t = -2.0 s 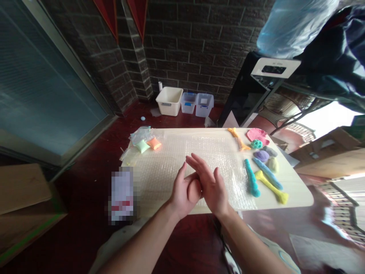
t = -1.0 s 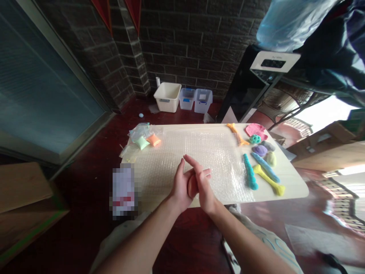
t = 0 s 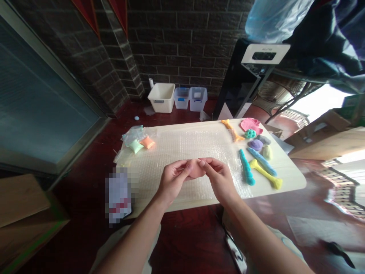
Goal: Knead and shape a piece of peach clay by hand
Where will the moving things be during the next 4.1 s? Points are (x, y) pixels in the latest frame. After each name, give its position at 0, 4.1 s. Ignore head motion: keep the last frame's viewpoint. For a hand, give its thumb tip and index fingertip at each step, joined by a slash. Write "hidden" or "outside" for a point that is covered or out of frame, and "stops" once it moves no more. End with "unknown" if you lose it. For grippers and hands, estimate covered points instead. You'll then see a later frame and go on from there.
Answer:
peach clay piece: (196, 169) (184, 191)
left hand: (195, 166)/(197, 163) (180, 164)/(201, 167)
right hand: (200, 162)/(197, 163) (184, 183)/(176, 160)

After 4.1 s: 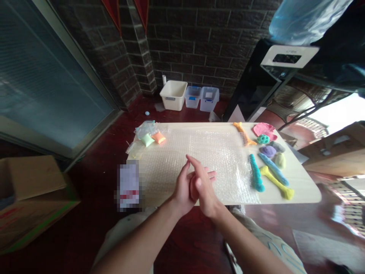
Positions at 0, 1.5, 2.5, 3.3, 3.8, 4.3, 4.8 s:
peach clay piece: (194, 188) (205, 166) (209, 162) (212, 159) (214, 159) (213, 161) (213, 164)
left hand: (190, 162)/(211, 167) (197, 154)/(200, 163) (208, 158)/(206, 176) (212, 163)/(211, 176) (214, 166)/(210, 176) (211, 164)/(206, 173) (212, 168)/(206, 176)
right hand: (196, 180)/(188, 157) (204, 168)/(203, 173) (210, 164)/(205, 181) (214, 163)/(210, 180) (214, 163)/(209, 174) (212, 169)/(208, 177) (217, 164)/(210, 173)

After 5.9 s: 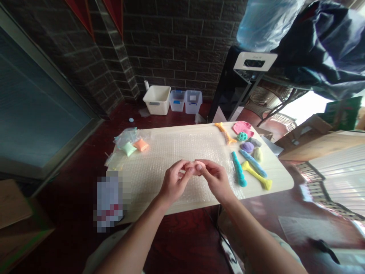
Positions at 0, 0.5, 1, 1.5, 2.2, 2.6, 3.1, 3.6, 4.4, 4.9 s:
peach clay piece: (195, 167) (191, 166) (193, 173) (192, 175) (193, 177) (193, 172) stops
right hand: (198, 166)/(194, 163) (195, 167)/(189, 164) (197, 169)/(194, 166) (197, 171)/(192, 170) (195, 171)/(192, 171) (197, 171)/(194, 169) (195, 172)/(195, 169) (196, 174)/(195, 171) (197, 175)/(196, 174) (200, 170)/(198, 169)

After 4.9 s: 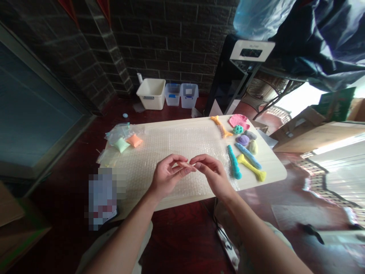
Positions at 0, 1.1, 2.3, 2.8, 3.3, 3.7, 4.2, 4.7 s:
peach clay piece: (185, 165) (188, 163) (186, 166) (186, 166) (186, 166) (185, 162) (182, 173) (176, 176)
left hand: (191, 169)/(186, 162) (189, 166)/(188, 161) (187, 167)/(188, 161) (186, 165)/(188, 163) (188, 166)/(188, 163) (172, 153)/(185, 154) (177, 155)/(194, 161) (172, 157)/(192, 164)
right hand: (195, 164)/(192, 163) (191, 166)/(190, 161) (191, 166)/(189, 162) (190, 167)/(188, 163) (190, 166)/(189, 160) (190, 169)/(186, 163) (186, 175)/(182, 154) (175, 171)/(167, 165)

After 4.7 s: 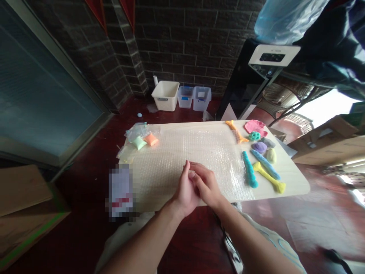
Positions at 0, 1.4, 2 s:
right hand: (191, 173)/(183, 165) (176, 177)/(172, 156) (186, 177)/(181, 155)

